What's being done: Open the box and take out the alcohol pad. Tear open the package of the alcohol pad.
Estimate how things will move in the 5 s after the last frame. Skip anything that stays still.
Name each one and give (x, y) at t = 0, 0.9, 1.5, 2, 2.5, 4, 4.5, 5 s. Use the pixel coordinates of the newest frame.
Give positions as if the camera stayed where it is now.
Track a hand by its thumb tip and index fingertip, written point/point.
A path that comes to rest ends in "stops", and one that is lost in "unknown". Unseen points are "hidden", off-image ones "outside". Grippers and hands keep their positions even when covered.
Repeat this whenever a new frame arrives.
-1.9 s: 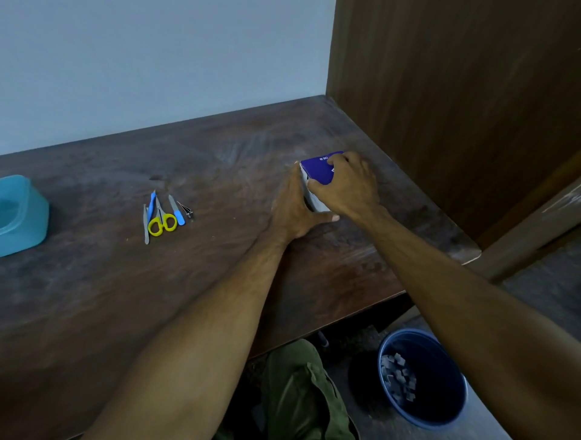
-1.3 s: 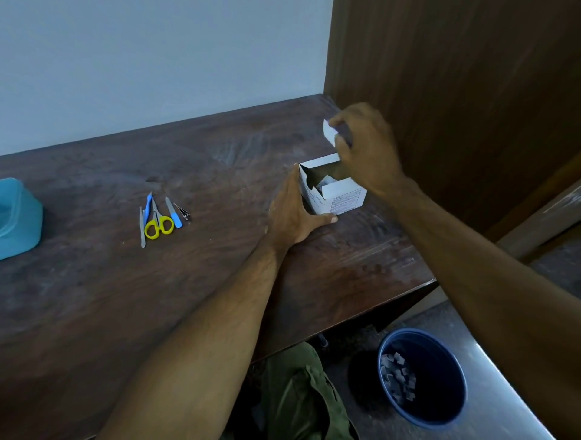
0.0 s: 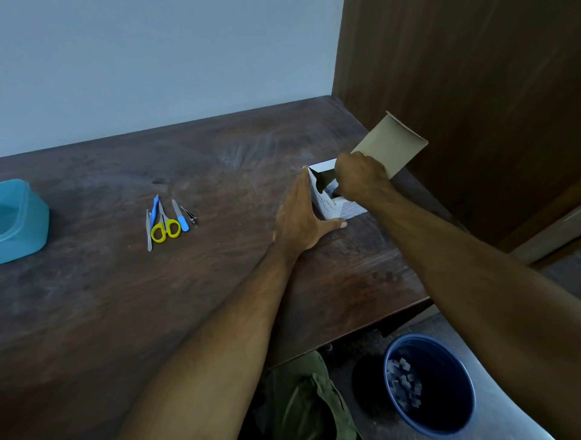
alcohol pad wrapper: hidden hidden (326, 184) (344, 141) (310, 181) (78, 309) (39, 314) (13, 340)
left hand: (343, 222)/(318, 176) (347, 224)/(310, 182) (350, 221)/(311, 177) (341, 231)/(301, 173) (288, 216)/(284, 211) (70, 312)/(80, 305) (23, 318)/(28, 310) outside
right hand: (335, 184)/(341, 170) (333, 183)/(336, 173) (331, 183)/(337, 183) (353, 140)/(358, 139) (321, 184)/(328, 184) (88, 312)/(87, 311) (110, 301)/(108, 298) (109, 304)/(109, 300)

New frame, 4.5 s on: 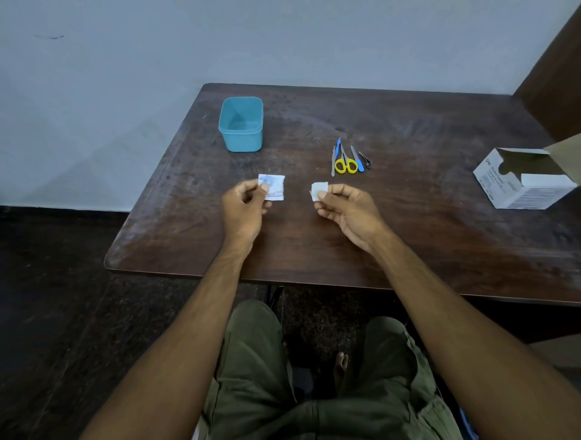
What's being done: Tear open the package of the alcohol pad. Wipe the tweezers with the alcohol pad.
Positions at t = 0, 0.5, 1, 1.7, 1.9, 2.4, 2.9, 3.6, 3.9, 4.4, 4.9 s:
alcohol pad wrapper: (271, 187) (246, 199) stops
white alcohol pad: (319, 191) (315, 193) (352, 185) (353, 186) (353, 186) (352, 183) (331, 194) (348, 184) (357, 180) (340, 183) (351, 171)
metal tweezers: (333, 161) (333, 161) (333, 161) (330, 162) (329, 162) (327, 163) (335, 179) (325, 176) (333, 179) (343, 182) (344, 181)
left hand: (263, 186)/(264, 182) (237, 193)/(232, 187) (316, 169)/(311, 163) (340, 147)/(324, 155) (337, 149)/(325, 156) (332, 148)/(327, 158) (337, 168)/(338, 177) (323, 173)/(327, 179) (329, 183)/(332, 176) (333, 192)/(341, 191) (338, 188)/(341, 189)
right hand: (320, 195)/(319, 192) (316, 197)/(317, 195) (352, 186)/(354, 185) (354, 187)/(355, 185) (353, 187)/(354, 184) (352, 183)/(353, 182) (331, 196)/(333, 197) (348, 187)/(350, 186) (358, 183)/(358, 180) (342, 186)/(342, 186) (351, 175)/(356, 175)

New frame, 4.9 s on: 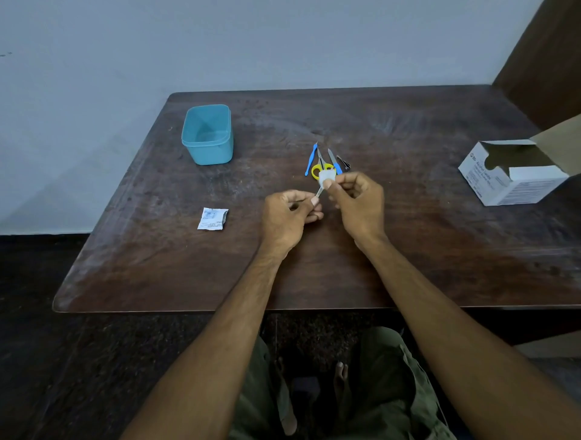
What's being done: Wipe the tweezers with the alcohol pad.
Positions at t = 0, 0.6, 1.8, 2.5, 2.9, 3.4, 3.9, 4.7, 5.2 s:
white alcohol pad: (327, 178) (316, 189) (321, 183) (337, 170) (334, 170) (326, 178) (320, 186) (320, 174) (315, 182)
right hand: (327, 182)/(332, 182) (320, 191)/(320, 190) (320, 186)/(323, 191) (335, 179)/(334, 182) (333, 178)/(333, 181) (326, 185)/(324, 189) (320, 190)/(317, 192) (320, 177)/(324, 185) (314, 184)/(319, 192)

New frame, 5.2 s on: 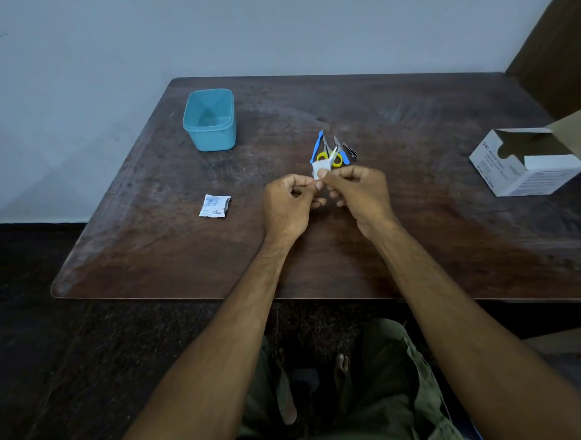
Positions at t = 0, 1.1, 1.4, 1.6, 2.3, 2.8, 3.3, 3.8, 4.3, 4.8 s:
white alcohol pad: (321, 169) (323, 167) (324, 162) (321, 167) (321, 175) (314, 197) (314, 203) (312, 186) (313, 204) (312, 190)
metal tweezers: (327, 168) (325, 166) (323, 165) (323, 165) (320, 180) (312, 177) (309, 175) stops
left hand: (318, 182)/(318, 185) (318, 181)/(318, 185) (316, 179)/(317, 181) (317, 180)/(316, 180) (308, 163)/(315, 174) (311, 162)/(314, 162) (304, 163)/(305, 159) (305, 162)/(309, 159) (302, 166)/(310, 162) (300, 166)/(308, 161)
right hand: (320, 171)/(325, 179) (322, 171)/(324, 176) (321, 167)/(327, 170) (319, 170)/(326, 174) (321, 177)/(323, 177) (315, 201)/(316, 189) (314, 202)/(312, 191) (315, 189)/(316, 186) (314, 202)/(312, 189) (314, 192)/(311, 186)

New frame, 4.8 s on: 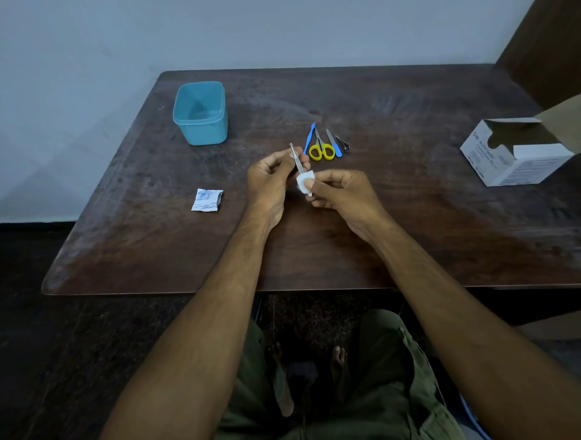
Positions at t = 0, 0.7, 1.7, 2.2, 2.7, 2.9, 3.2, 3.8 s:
white alcohol pad: (305, 182) (306, 184) (309, 177) (324, 154) (311, 152) (316, 148) (320, 138) (298, 141)
metal tweezers: (299, 164) (300, 165) (305, 158) (306, 161) (312, 167) (312, 166) (313, 164) (190, 89)
left hand: (293, 158)/(301, 153) (294, 159)/(302, 153) (296, 156)/(312, 158) (307, 160)/(308, 162) (314, 167)/(317, 167) (313, 165)/(317, 164) (310, 175)/(315, 172) (186, 100)/(173, 97)
right hand: (307, 184)/(304, 178) (306, 187)/(303, 181) (308, 176)/(304, 176) (325, 153)/(324, 151) (311, 152)/(316, 151) (314, 147)/(315, 154) (316, 136)/(318, 142) (298, 139)/(299, 142)

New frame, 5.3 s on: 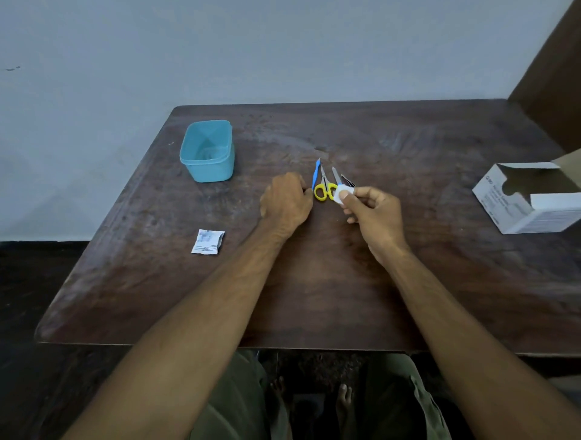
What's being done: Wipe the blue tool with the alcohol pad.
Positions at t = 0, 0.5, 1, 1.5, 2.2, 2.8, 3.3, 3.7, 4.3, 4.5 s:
white alcohol pad: (342, 194) (343, 194) (342, 197) (323, 214) (314, 204) (312, 203) (314, 201) (322, 192) (331, 193) (339, 189)
slim blue manicure tool: (316, 174) (314, 172) (298, 189) (325, 202) (320, 197) (321, 197) (319, 196) (320, 199) (321, 205) (324, 206)
left hand: (308, 187)/(303, 189) (308, 174)/(300, 173) (299, 201)/(301, 205) (310, 219)/(316, 218) (310, 219)/(315, 215) (310, 217)/(317, 220) (309, 215)/(317, 218) (313, 216)/(316, 218) stops
right hand: (343, 192)/(343, 193) (345, 192)/(346, 192) (344, 195)/(343, 194) (322, 211)/(322, 211) (313, 203)/(313, 207) (308, 203)/(310, 205) (313, 196)/(316, 199) (320, 190)/(322, 193) (323, 193)/(319, 199) (333, 185)/(329, 194)

